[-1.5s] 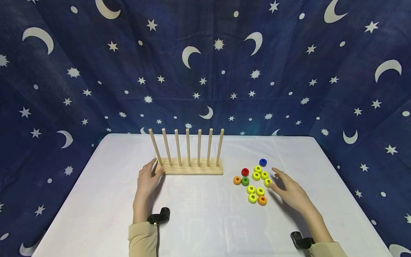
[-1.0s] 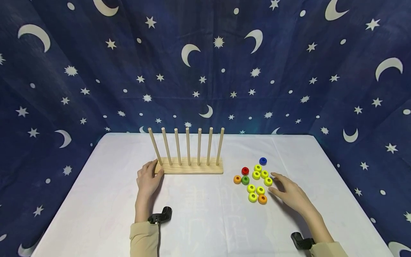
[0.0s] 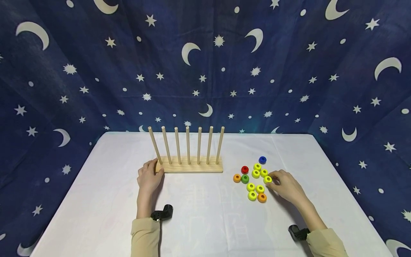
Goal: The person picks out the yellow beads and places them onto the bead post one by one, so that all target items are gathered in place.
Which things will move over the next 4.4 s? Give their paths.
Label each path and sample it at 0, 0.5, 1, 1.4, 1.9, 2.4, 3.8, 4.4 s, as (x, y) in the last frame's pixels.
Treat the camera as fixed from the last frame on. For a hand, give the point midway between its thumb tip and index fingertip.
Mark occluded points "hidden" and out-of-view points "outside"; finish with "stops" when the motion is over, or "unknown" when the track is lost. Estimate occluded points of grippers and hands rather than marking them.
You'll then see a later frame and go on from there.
yellow bead: (268, 180) (268, 180) (270, 178) (270, 176) (269, 169) (265, 163) (253, 149) (248, 141)
right hand: (270, 182) (270, 183) (272, 181) (273, 178) (272, 172) (267, 165) (255, 151) (250, 142)

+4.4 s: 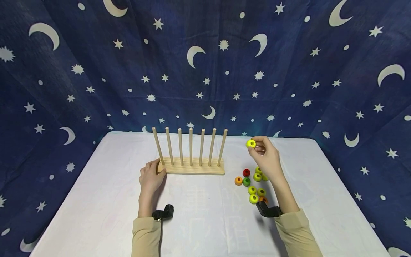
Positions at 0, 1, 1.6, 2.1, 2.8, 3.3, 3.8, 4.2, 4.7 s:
yellow bead: (251, 143) (239, 130) (229, 126) (226, 128) (225, 132) (219, 165) stops
right hand: (253, 144) (240, 130) (230, 127) (227, 128) (226, 132) (228, 133) (232, 138) (238, 146) (247, 155)

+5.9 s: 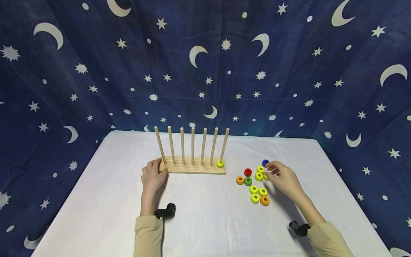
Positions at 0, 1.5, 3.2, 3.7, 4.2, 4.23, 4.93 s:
yellow bead: (266, 176) (268, 175) (269, 173) (269, 171) (268, 168) (267, 167) (261, 163)

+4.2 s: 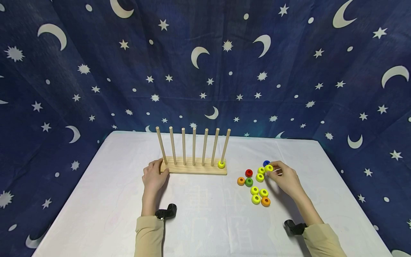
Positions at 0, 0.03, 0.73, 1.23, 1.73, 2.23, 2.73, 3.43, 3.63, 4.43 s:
yellow bead: (269, 168) (268, 168) (262, 164) (258, 160) (252, 154) (247, 148) (243, 142) (239, 136) (237, 135) (233, 130)
right hand: (271, 169) (271, 169) (265, 164) (260, 161) (255, 155) (249, 149) (245, 143) (240, 137) (239, 136) (235, 130)

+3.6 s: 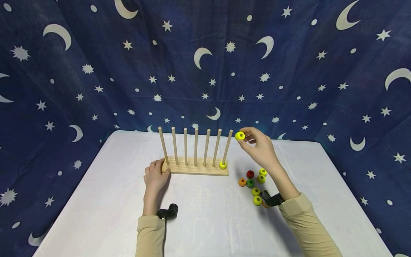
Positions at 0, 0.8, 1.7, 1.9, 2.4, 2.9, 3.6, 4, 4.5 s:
yellow bead: (240, 136) (235, 130) (232, 130) (231, 131) (231, 131) (224, 162) stops
right hand: (241, 136) (237, 131) (233, 130) (232, 131) (232, 131) (234, 132) (246, 141) (253, 152) (263, 166)

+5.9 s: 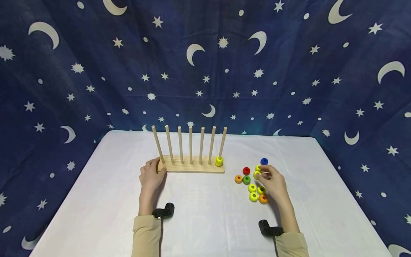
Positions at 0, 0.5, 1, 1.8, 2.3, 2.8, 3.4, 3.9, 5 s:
yellow bead: (257, 175) (256, 175) (255, 176) (256, 175) (257, 172) (260, 168) (264, 160) (258, 149) (241, 131)
right hand: (261, 172) (258, 175) (257, 176) (257, 176) (260, 173) (263, 168) (266, 161) (260, 150) (242, 132)

